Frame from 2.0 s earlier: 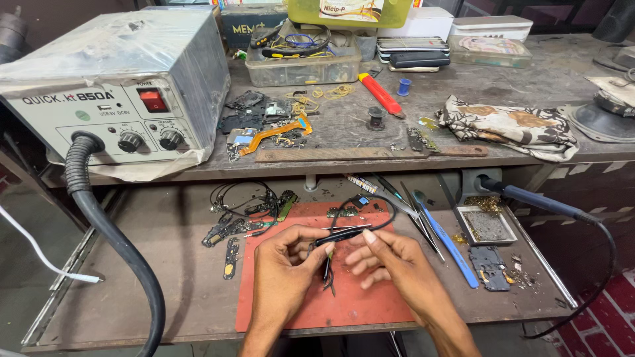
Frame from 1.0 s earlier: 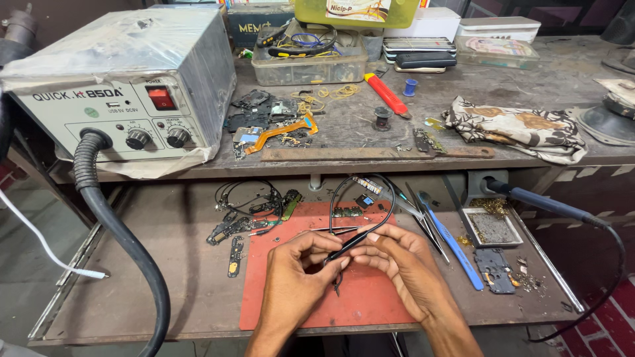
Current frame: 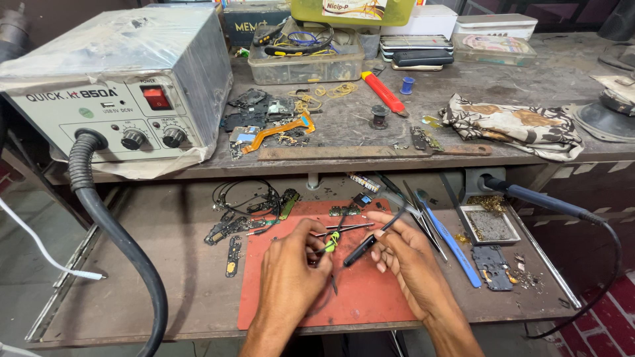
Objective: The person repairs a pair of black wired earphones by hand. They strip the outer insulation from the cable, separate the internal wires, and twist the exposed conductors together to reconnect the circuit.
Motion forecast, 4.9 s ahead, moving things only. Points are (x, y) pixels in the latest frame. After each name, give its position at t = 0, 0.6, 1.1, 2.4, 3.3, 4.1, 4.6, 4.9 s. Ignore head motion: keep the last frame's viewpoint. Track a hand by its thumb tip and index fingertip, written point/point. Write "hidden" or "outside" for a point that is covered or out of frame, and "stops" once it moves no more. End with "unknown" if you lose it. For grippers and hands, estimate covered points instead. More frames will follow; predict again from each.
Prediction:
black wired earphones with green tape: (357, 245) (350, 234) (349, 229) (350, 258) (348, 262) (346, 265) (345, 266) (344, 282)
brown sliding desk tray: (305, 256) (305, 256) (305, 256) (305, 256) (305, 256) (305, 256) (303, 263) (301, 276)
left hand: (327, 255)/(323, 234) (309, 235)/(310, 207) (313, 243)/(317, 211) (327, 284)/(327, 252) (326, 285)/(328, 256) (351, 356)/(347, 303) (325, 334)/(343, 308) outside/(345, 327)
right hand: (381, 234)/(369, 217) (390, 231)/(398, 205) (388, 228)/(386, 214) (358, 243)/(350, 245) (360, 247)/(352, 250) (361, 251)/(355, 252) (361, 254)/(355, 255) (359, 270)/(353, 270)

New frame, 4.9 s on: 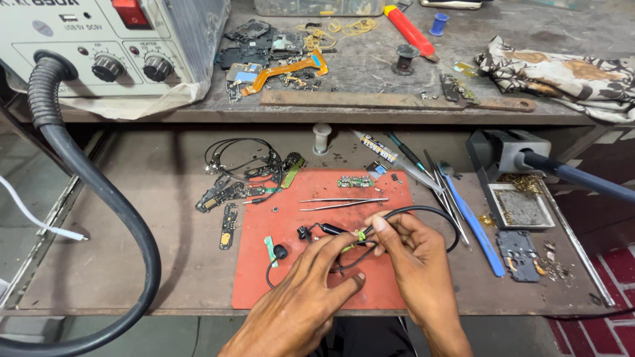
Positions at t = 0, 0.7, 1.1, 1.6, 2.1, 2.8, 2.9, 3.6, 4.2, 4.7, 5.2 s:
black wired earphones with green tape: (359, 236) (359, 262) (356, 252) (358, 235) (356, 233) (351, 246) (351, 248) (351, 241) (355, 244) (355, 246) (356, 254)
brown sliding desk tray: (311, 228) (314, 245) stops
left hand: (322, 316)/(359, 282) outside/(356, 294) (338, 262)/(344, 232) (315, 237)/(322, 222) (323, 242)/(327, 227) (337, 251)/(353, 229) (340, 261)/(355, 228) (347, 246)/(352, 218) (344, 239)/(353, 218) (345, 238)/(346, 230) (334, 243)/(342, 240)
right hand: (377, 224)/(369, 224) (374, 234)/(370, 243) (371, 221)/(370, 230) (391, 205)/(382, 219) (392, 207)/(378, 210) (380, 223)/(371, 213) (374, 225)/(366, 214) (368, 242)/(365, 225) (367, 246)/(362, 231) (373, 245)/(362, 228) (383, 228)/(379, 219)

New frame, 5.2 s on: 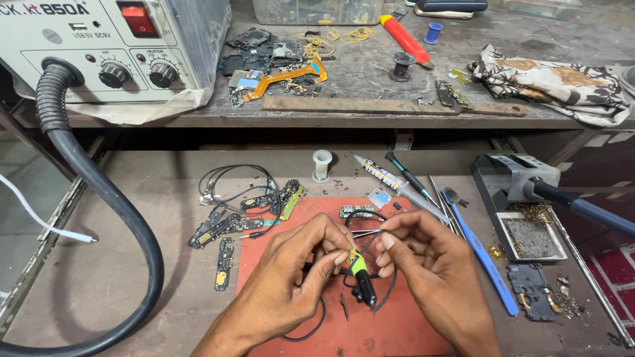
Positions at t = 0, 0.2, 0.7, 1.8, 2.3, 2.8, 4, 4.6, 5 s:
black wired earphones with green tape: (360, 268) (356, 269) (362, 261) (363, 276) (360, 273) (360, 271) (335, 262) (338, 260) (354, 259)
yellow rubber band: (353, 254) (346, 257) (337, 254) (354, 264) (350, 266) (349, 262) (332, 246) (335, 245) (350, 248)
left hand: (338, 257)/(346, 253) (337, 262)/(342, 250) (351, 282)/(335, 252) (358, 294)/(335, 271) (335, 270)/(333, 266) (340, 271)/(343, 251) (325, 233)/(338, 220) (324, 240)/(338, 218) (341, 245)/(351, 218)
right hand: (387, 240)/(383, 230) (403, 230)/(402, 222) (426, 226)/(420, 215) (366, 281)/(358, 254) (361, 282)/(359, 254) (360, 279)/(354, 231) (388, 249)/(378, 241) (391, 255)/(387, 240) (357, 278)/(358, 223)

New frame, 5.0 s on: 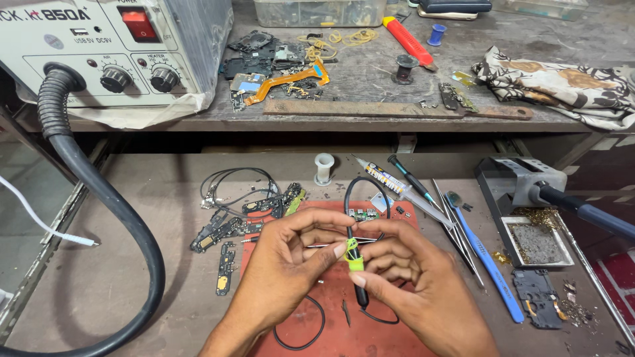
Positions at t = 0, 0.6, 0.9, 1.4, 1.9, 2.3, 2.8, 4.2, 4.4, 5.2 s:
black wired earphones with green tape: (356, 264) (357, 260) (354, 272) (315, 260) (305, 261) (318, 233) (349, 265) (370, 234) stops
yellow rubber band: (352, 252) (356, 243) hidden hidden hidden hidden hidden (366, 216) (368, 215) (372, 213)
left hand: (343, 249)/(353, 222) (348, 245)/(353, 226) (370, 230)/(358, 196) outside/(588, 340) outside/(575, 336) (395, 315)/(470, 267) (396, 229)/(381, 169) (352, 226)/(358, 211) (357, 222)/(361, 210) (357, 229)/(361, 221)
right hand: (359, 283)/(360, 227) (361, 263)/(354, 215) (353, 249)/(345, 215) (314, 256)/(306, 221) (303, 253)/(293, 212) (332, 221)/(314, 217) (351, 248)/(343, 227) (382, 198)/(372, 204) (383, 199)/(371, 202) (389, 193)/(376, 199)

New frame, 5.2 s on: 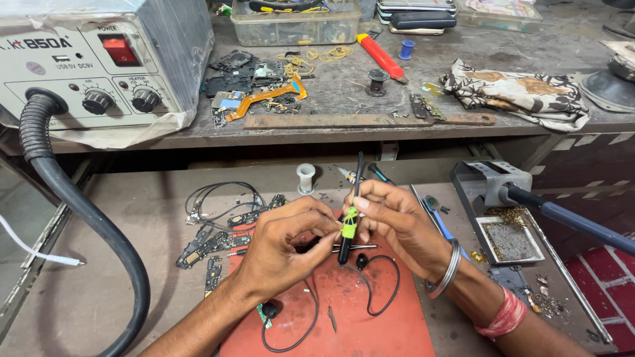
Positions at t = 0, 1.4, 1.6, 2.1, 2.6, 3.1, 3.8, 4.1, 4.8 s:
black wired earphones with green tape: (348, 238) (350, 228) (348, 229) (353, 226) (351, 223) (358, 211) (370, 200) (367, 200) (334, 209)
yellow rubber band: (346, 221) (348, 240) (344, 241) (350, 237) (347, 237) (349, 228) (342, 227) (341, 233) (290, 221)
left hand: (332, 237)/(336, 229) (331, 232)/(322, 235) (333, 226)/(341, 213) (334, 231)/(343, 220) (333, 230)/(340, 218) (333, 232)/(333, 226) (323, 236)/(328, 216) (336, 227)/(344, 224) (285, 203)/(300, 208)
right hand: (361, 201)/(350, 207) (374, 187)/(363, 194) (368, 192)/(358, 194) (376, 188)/(366, 190) (374, 188)/(362, 187) (372, 201)/(375, 176) (389, 181)/(388, 166) (382, 190)/(381, 171) (412, 183)/(373, 236)

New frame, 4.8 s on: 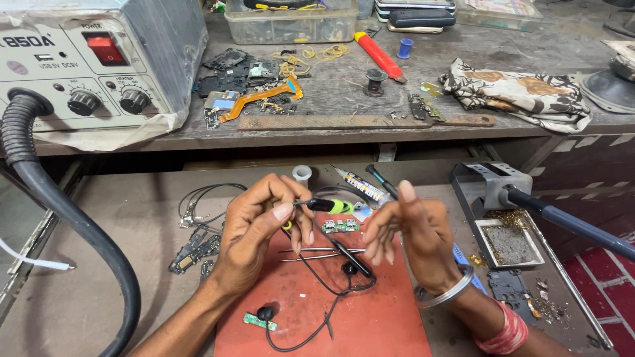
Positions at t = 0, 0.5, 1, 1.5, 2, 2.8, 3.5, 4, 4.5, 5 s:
black wired earphones with green tape: (332, 213) (329, 216) (353, 268) (353, 281) (355, 268) (361, 272) (376, 266) (376, 268) (346, 279) (340, 279)
yellow rubber band: (287, 225) (278, 227) (317, 227) (321, 231) (327, 231) (346, 238) (333, 300) (308, 242) (314, 239) (324, 239)
left hand: (282, 207)/(297, 212) (265, 209)/(272, 220) (330, 234)/(331, 234) (327, 238)/(329, 231) (328, 238)/(334, 228) (331, 248)/(341, 225) (317, 318)/(340, 285) (303, 241)/(315, 247) (309, 237)/(316, 239) (313, 233)/(314, 239)
right hand: (411, 187)/(372, 240) (377, 194)/(365, 189) (342, 242)/(343, 223) (337, 254)/(338, 244) (355, 227)/(356, 234) (370, 216)/(365, 230) (412, 181)/(405, 197) (401, 190)/(382, 197) (341, 248)/(336, 212) (331, 261)/(335, 242)

